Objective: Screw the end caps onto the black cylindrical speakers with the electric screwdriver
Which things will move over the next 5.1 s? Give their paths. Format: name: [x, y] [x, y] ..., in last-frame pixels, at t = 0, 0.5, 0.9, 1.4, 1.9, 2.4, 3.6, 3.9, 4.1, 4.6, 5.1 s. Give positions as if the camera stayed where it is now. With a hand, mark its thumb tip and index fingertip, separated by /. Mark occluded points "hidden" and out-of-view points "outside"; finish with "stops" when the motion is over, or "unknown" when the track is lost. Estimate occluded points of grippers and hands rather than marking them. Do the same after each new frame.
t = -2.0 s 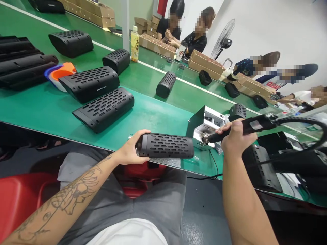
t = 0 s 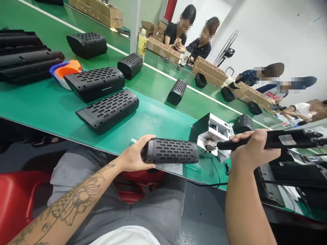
black electric screwdriver: [266, 140] [273, 157] [237, 165] [194, 147] [184, 149] [279, 139] [248, 161] [243, 160] [242, 161] [257, 138] [270, 160]
black cylindrical speaker: [171, 151] [171, 151] [170, 151] [164, 151] [160, 150] [163, 157] [167, 150] [167, 150] [167, 150] [171, 151] [172, 152]
left hand: [154, 165]/[155, 137] [154, 165]/[155, 137] [155, 166]/[156, 136] [157, 167]/[157, 136] [158, 169]/[158, 136] [159, 187]/[146, 159] [169, 165]/[185, 147] [169, 165]/[185, 147] [170, 165]/[185, 146] [177, 166]/[189, 147] [177, 145]/[173, 133]
right hand: [252, 132]/[250, 138] [262, 147]/[258, 145] [223, 161]/[209, 148] [169, 147]/[171, 145] [155, 161]/[160, 155] [262, 125]/[252, 125] [230, 154]/[226, 154] [219, 157]/[218, 157] [217, 158]/[216, 158] [242, 130]/[243, 134] [258, 147]/[254, 145]

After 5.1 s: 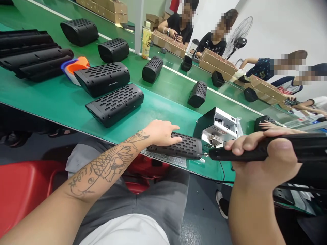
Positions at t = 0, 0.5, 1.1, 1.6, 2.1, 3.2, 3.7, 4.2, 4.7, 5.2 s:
black electric screwdriver: [276, 149] [225, 141] [224, 145] [257, 135] [234, 142] [190, 134] [257, 132] [270, 146] [264, 147] [320, 174]
black cylindrical speaker: [176, 146] [172, 146] [173, 146] [175, 146] [173, 147] [165, 148] [175, 127] [195, 87] [197, 92] [197, 92]
black cylindrical speaker: [152, 69] [152, 69] [152, 69] [152, 69] [152, 69] [152, 69] [152, 69] [152, 69] [182, 60] [177, 145]
left hand: [181, 139]/[177, 128] [182, 141]/[176, 134] [182, 140]/[176, 135] [182, 139]/[176, 135] [181, 140]/[176, 136] [174, 135]/[170, 136] [160, 139]/[162, 120] [189, 93]/[182, 82] [168, 90]/[152, 78] [147, 153]/[155, 131]
right hand: [263, 136]/[260, 136] [202, 136]/[204, 138] [200, 143]/[203, 145] [243, 124]/[243, 129] [218, 140]/[217, 130] [162, 138]/[169, 135] [243, 121]/[246, 126] [252, 138]/[255, 138] [255, 143]/[261, 139] [282, 160]/[280, 154]

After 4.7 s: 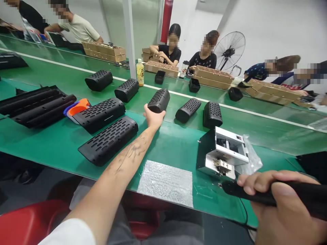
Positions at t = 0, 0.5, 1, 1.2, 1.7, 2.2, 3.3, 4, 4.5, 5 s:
black electric screwdriver: [286, 195] outside [276, 217] [271, 216] [275, 228] [303, 176] [228, 213] [215, 209] [271, 164] outside
black cylindrical speaker: [159, 101] [167, 195] [165, 194] [164, 192] [164, 193] [164, 193] [153, 201] [151, 199] [163, 196] [159, 199]
left hand: [163, 114]/[147, 105] [145, 191]/[151, 163] [145, 192]/[152, 164] [145, 193]/[152, 164] [149, 197]/[152, 163] [152, 194]/[152, 164] [153, 196]/[154, 162] [153, 195]/[154, 163] [158, 194]/[157, 164] [158, 195]/[158, 163]
right hand: [271, 187]/[278, 182] outside/[312, 232] [233, 196]/[238, 198] [228, 201]/[235, 202] [232, 209]/[238, 209] [272, 156]/[278, 165] [194, 194]/[201, 194] [176, 201]/[187, 204] [250, 148]/[253, 154] outside/[246, 212]

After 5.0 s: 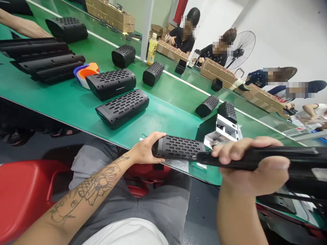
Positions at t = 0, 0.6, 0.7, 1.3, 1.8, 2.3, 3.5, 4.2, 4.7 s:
black electric screwdriver: [266, 159] [206, 142] [204, 140] [264, 138] [261, 143] [271, 167] [245, 157] [263, 143] [254, 149]
black cylindrical speaker: [179, 148] [172, 148] [171, 148] [172, 147] [179, 156] [176, 146] stops
left hand: [162, 160]/[166, 135] [164, 162]/[167, 135] [164, 162]/[167, 136] [166, 169]/[156, 148] [172, 164]/[189, 152] [174, 158]/[184, 136] [175, 159]/[184, 136] [181, 137]/[176, 129] [180, 136]/[170, 139]
right hand: [271, 154]/[250, 145] [182, 140]/[183, 141] [177, 141]/[181, 142] [242, 126]/[234, 131] [247, 133]/[246, 139] [250, 158]/[245, 155] [220, 154]/[223, 156] [245, 135]/[248, 137] [232, 142]/[229, 139]

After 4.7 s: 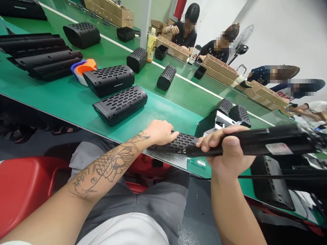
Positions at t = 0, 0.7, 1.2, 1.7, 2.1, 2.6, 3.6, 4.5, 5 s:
black electric screwdriver: [250, 143] [219, 135] [247, 133] [260, 137] [232, 136] [190, 119] [191, 132] [270, 142] hidden
black cylindrical speaker: [176, 144] [170, 143] [173, 143] [173, 143] [169, 143] [159, 143] [157, 144] [206, 93] [207, 100]
black cylindrical speaker: [167, 78] [167, 78] [167, 78] [167, 78] [167, 78] [167, 78] [167, 78] [167, 78] [194, 71]
left hand: [178, 133]/[169, 136] [179, 133]/[169, 137] [178, 132]/[169, 136] [177, 133]/[170, 136] [175, 138]/[171, 138] [170, 139]/[167, 140] [168, 135]/[168, 135] [201, 105]/[193, 93] [181, 94]/[169, 81]
right hand: [227, 136]/[225, 134] [192, 135]/[198, 137] [223, 124]/[225, 126] [243, 128]/[245, 134] [221, 142]/[207, 129] [168, 122]/[172, 122] [173, 140]/[176, 132] [251, 135]/[250, 137] unknown

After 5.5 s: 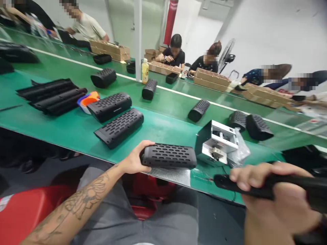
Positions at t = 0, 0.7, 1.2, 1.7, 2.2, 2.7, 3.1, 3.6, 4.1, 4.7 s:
black electric screwdriver: hidden [229, 158] [226, 158] [256, 146] [227, 165] [201, 153] [202, 154] [253, 142] [224, 165] [170, 152]
left hand: [149, 168]/[154, 145] [150, 168]/[155, 146] [150, 168]/[155, 146] [153, 171]/[157, 148] [155, 174]/[157, 148] [156, 174]/[158, 149] [156, 174]/[157, 149] [157, 174]/[159, 149] [158, 175]/[159, 149] [161, 176]/[160, 149]

